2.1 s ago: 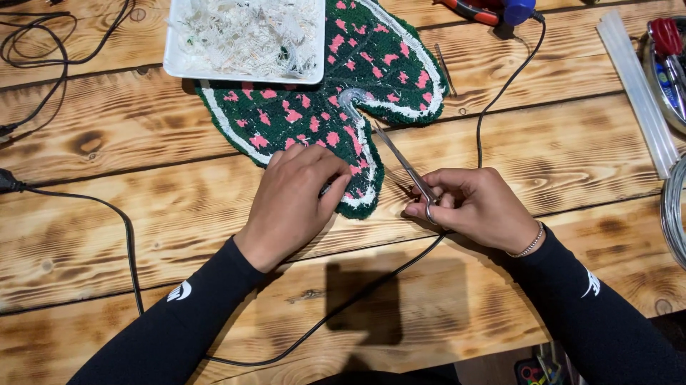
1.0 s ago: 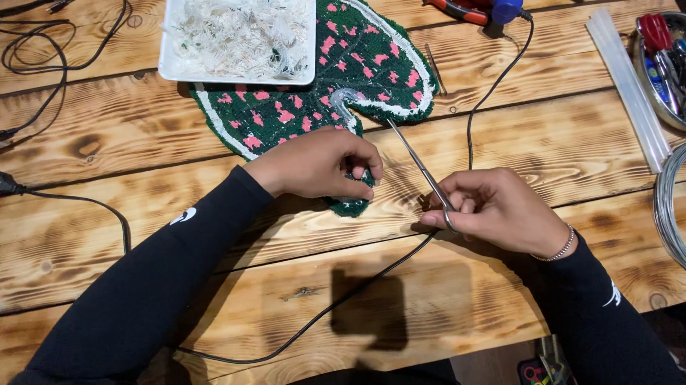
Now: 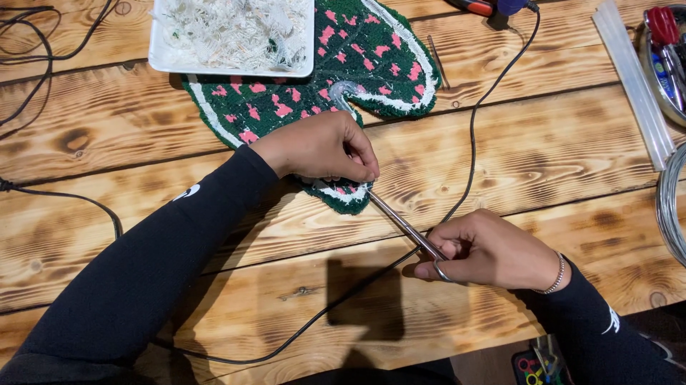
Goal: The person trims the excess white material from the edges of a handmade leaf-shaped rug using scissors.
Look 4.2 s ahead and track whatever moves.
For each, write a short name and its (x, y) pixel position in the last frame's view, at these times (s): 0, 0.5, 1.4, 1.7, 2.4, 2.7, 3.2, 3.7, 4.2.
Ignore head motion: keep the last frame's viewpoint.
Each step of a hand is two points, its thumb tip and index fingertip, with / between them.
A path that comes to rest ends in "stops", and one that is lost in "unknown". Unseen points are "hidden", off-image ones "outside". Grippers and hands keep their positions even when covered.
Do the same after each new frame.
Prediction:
metal scissors: (412, 232) (411, 230) (409, 233) (406, 233) (403, 199) (322, 173) (299, 160) (349, 185) (349, 191)
green and pink leaf-shaped rug: (316, 80) (316, 80) (316, 80) (316, 80) (316, 80) (289, 96) stops
left hand: (369, 179)/(373, 174) (368, 178)/(373, 174) (367, 182)/(370, 177) (368, 180)/(369, 176) (343, 218)/(333, 198) (312, 226)/(299, 206) (294, 223)/(273, 213) (287, 204)/(278, 205) (293, 202)/(282, 205)
right hand: (421, 274)/(471, 251) (417, 271)/(472, 252) (419, 276)/(465, 260) (415, 275)/(457, 272) (406, 244)/(425, 229) (328, 214)/(356, 200) (303, 203)/(338, 193) (388, 194)/(377, 171) (403, 186)/(372, 173)

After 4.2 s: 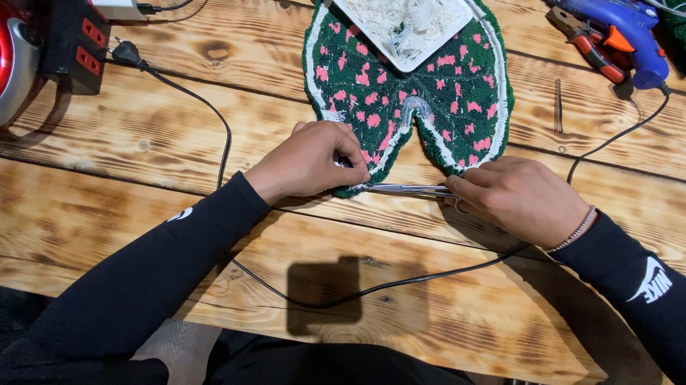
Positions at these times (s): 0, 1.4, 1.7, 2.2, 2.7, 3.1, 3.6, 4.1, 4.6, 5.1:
metal scissors: (418, 189) (436, 192) stops
right hand: (475, 203)/(448, 179) (463, 208)/(484, 216) (463, 207)/(477, 218) (468, 205)/(480, 216) (463, 205)/(481, 215) (462, 205)/(479, 214) (462, 205)/(478, 213) (464, 204)/(483, 212) (461, 204)/(478, 213) (460, 207)/(489, 203)

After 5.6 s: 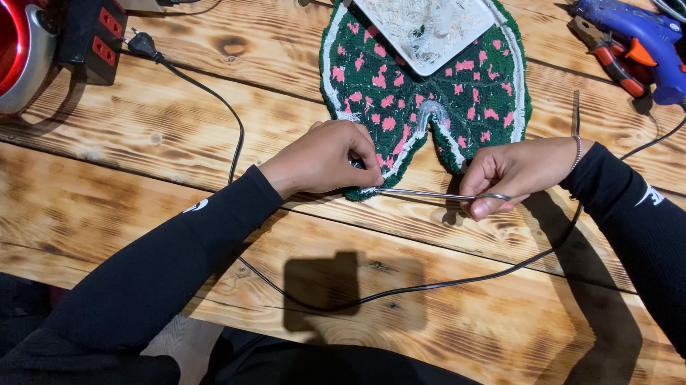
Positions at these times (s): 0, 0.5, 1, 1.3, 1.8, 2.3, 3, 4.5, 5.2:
metal scissors: (444, 196) (444, 196) (444, 196) (442, 196) (442, 196) (440, 196) (445, 195) (454, 181) (470, 147)
left hand: (378, 184)/(372, 178) (378, 183)/(371, 178) (379, 183)/(372, 179) (379, 184)/(371, 178) (378, 183)/(371, 178) (377, 184)/(372, 178) (367, 192)/(370, 180) (369, 145)/(362, 147) (412, 53)/(412, 52)
right hand: (475, 215)/(498, 219) (474, 215)/(501, 216) (473, 215)/(494, 219) (470, 215)/(491, 220) (472, 215)/(485, 224) (469, 217)/(483, 223) (476, 218)/(494, 221) (477, 207)/(498, 213) (475, 171)/(487, 195)

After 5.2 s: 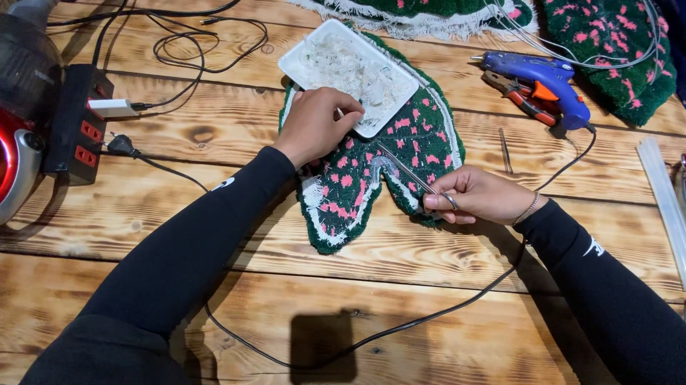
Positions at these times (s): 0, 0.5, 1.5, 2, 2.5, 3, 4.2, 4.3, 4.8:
metal scissors: (420, 182) (416, 183) (504, 135) (495, 218) (487, 234) (487, 234) (489, 229) stops
green and pink leaf-shaped rug: (371, 143) (374, 144) (385, 145) (381, 138) stops
white tray of yarn scraps: (349, 75) (349, 75) (324, 114) (308, 121) stops
left hand: (358, 114)/(359, 113) (321, 189)/(325, 176) (391, 225)/(409, 190) (427, 210)/(433, 201) (432, 208)/(421, 203) (424, 211)/(423, 207) (432, 205)/(423, 201) stops
right hand: (428, 201)/(443, 220) (420, 207)/(436, 221) (492, 159)/(487, 169) (510, 252)/(505, 235) (508, 272)/(505, 258) (511, 269)/(498, 261) (519, 266)/(508, 250) (520, 265)/(507, 251) (526, 258)/(530, 249)

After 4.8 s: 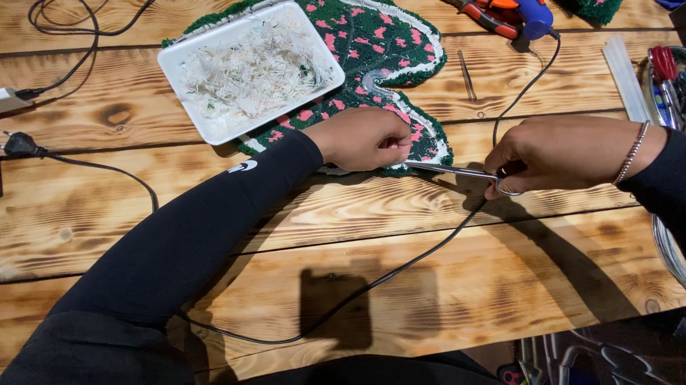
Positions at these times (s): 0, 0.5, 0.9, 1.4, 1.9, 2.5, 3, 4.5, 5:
right hand: (496, 199)/(498, 191) (495, 199)/(500, 192) (493, 194)/(507, 184) (496, 196)/(498, 189) (487, 202)/(476, 196) (485, 202)/(467, 191) (490, 201)/(480, 195) (483, 206)/(471, 197) (484, 198)/(467, 199)

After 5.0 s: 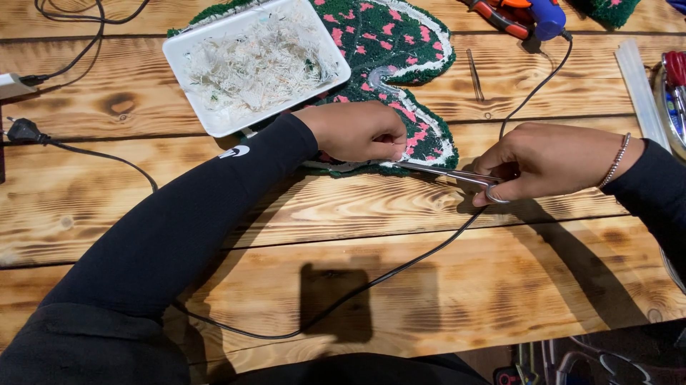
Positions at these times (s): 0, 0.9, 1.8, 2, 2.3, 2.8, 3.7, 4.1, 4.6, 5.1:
metal scissors: (452, 174) (455, 174) (467, 173) (465, 173) (466, 171) (465, 170) (481, 162) (482, 170) (475, 173) (452, 183)
left hand: (401, 158)/(389, 155) (405, 153)/(389, 152) (401, 154)/(408, 142) (409, 154)/(394, 150) (404, 149)/(405, 138) (411, 158)/(402, 154) (403, 132)/(392, 128) (312, 51)/(305, 48) (317, 61)/(299, 57) (387, 169)/(386, 160)
right hand: (488, 200)/(472, 201) (478, 210)/(484, 203) (490, 211)/(498, 204) (486, 209)/(503, 202) (492, 206)/(503, 201) (493, 207)/(512, 200) (512, 201)/(525, 196) (500, 211)/(511, 201) (493, 213)/(499, 199) (474, 222)/(476, 209)

